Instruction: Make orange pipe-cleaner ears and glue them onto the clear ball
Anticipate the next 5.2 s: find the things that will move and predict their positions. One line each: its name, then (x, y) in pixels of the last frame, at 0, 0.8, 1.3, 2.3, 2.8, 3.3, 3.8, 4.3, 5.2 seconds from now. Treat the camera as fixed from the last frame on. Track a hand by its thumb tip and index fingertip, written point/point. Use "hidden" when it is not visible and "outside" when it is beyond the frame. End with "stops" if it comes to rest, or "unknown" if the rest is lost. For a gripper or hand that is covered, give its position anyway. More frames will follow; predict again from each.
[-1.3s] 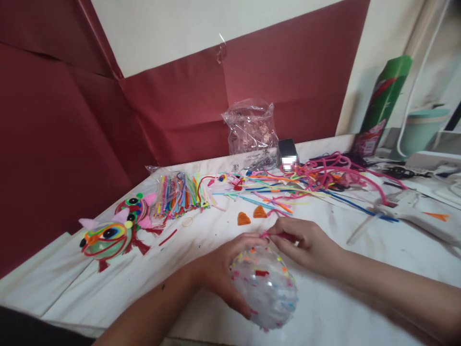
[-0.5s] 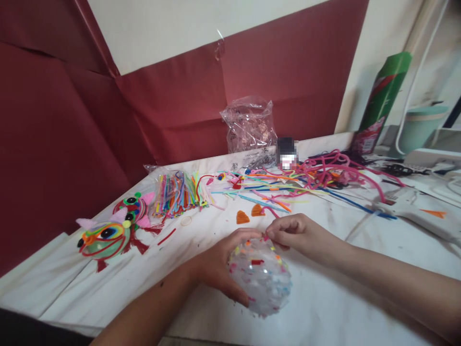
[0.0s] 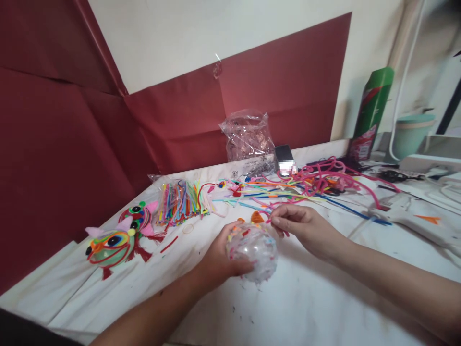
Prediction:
clear plastic ball: (253, 253) (264, 268) (274, 281) (263, 249) (255, 244) stops
pink pipe cleaner: (277, 207) (245, 207) (274, 208) (281, 206) (336, 217) (329, 229) (261, 236) (267, 242) (265, 249)
right hand: (271, 219)/(273, 225) (295, 198)/(296, 201) (282, 195)/(281, 198) (287, 207)/(279, 205) (278, 228)/(272, 231) (275, 241)/(267, 242) (273, 236)/(267, 241) (273, 236)/(276, 246) (274, 249)/(271, 252)

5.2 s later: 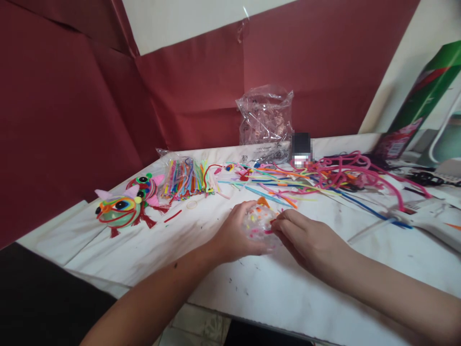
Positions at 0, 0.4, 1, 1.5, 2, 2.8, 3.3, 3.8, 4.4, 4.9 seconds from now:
pink pipe cleaner: (269, 232) (312, 221) (289, 230) (269, 228) (265, 229) (264, 226) (267, 226) (267, 228) (265, 227) (258, 233)
left hand: (273, 254)/(257, 203) (269, 238)/(257, 206) (264, 231)/(255, 205) (263, 230)/(254, 205) (258, 220)/(255, 205) (255, 216)/(254, 205) (263, 229)/(254, 204) (259, 231)/(253, 205) (257, 229)/(253, 205) (253, 220)/(253, 207)
right hand: (280, 232)/(275, 235) (278, 235)/(273, 238) (280, 228)/(278, 237) (276, 227)/(280, 233) (274, 228)/(279, 225) (273, 225)/(278, 222) (273, 224)/(279, 222) (273, 231)/(289, 235) (272, 228)/(286, 232) (270, 231)/(286, 237)

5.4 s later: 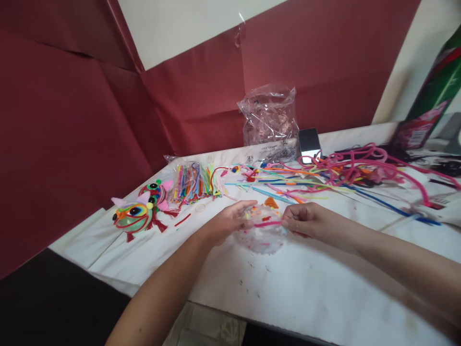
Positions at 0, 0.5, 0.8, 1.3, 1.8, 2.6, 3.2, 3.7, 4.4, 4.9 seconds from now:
clear plastic ball: (262, 231) (261, 230) (261, 229) (257, 230) (258, 231) (258, 231) (260, 221) (259, 222) (259, 228) (259, 228)
left hand: (257, 225)/(259, 204) (256, 224)/(259, 203) (261, 221)/(260, 203) (252, 229)/(258, 205) (251, 232)/(257, 206) (259, 238)/(256, 208) (261, 239)/(254, 199) stops
right hand: (279, 223)/(294, 231) (277, 222)/(292, 232) (276, 223)/(293, 231) (278, 232)/(289, 241) (276, 229)/(288, 238) (273, 230)/(285, 237) (281, 220)/(292, 229) (279, 220)/(290, 229) (276, 228)/(281, 237) (278, 227)/(282, 236)

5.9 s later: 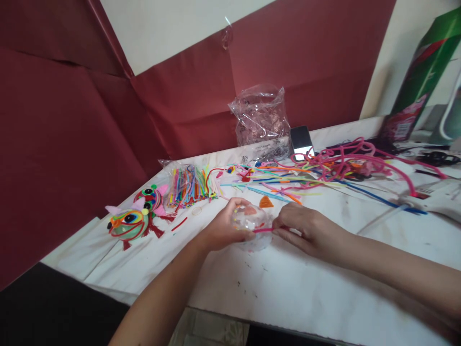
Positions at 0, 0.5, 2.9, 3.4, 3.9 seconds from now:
clear plastic ball: (253, 228) (250, 227) (241, 207) stops
pink pipe cleaner: (264, 230) (265, 221) (241, 170) (247, 177) (235, 169)
white hot glue gun: (445, 203) (445, 203) (409, 169) (330, 215) (331, 217)
left hand: (255, 238)/(250, 206) (252, 231)/(246, 205) (226, 200)/(225, 189) (234, 203)/(229, 192) (230, 195)/(241, 196)
right hand: (277, 230)/(277, 237) (280, 215)/(277, 219) (374, 185)/(357, 195) (322, 235)/(305, 230) (325, 235)/(309, 229)

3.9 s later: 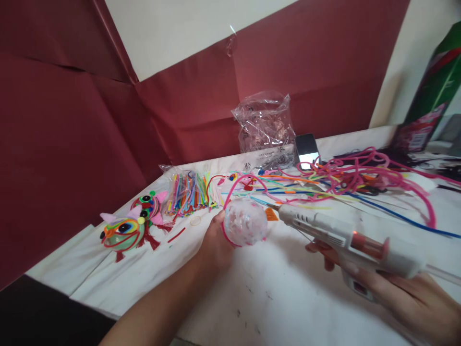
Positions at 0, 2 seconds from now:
pink pipe cleaner: (238, 181) (261, 236)
left hand: (232, 210)/(244, 211) (254, 241)/(238, 206)

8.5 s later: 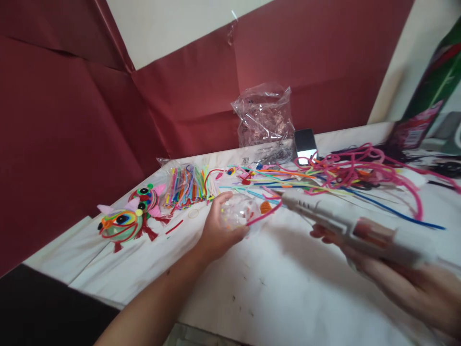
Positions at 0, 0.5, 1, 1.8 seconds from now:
clear plastic ball: (241, 215) (238, 217) (245, 225) (252, 232)
pink pipe cleaner: (267, 214) (252, 197) (274, 222) (264, 243)
white hot glue gun: (357, 233) (399, 243) (456, 257) (456, 257)
left hand: (247, 229)/(231, 197) (234, 214)/(226, 196) (250, 237)/(237, 201) (259, 255)/(249, 210)

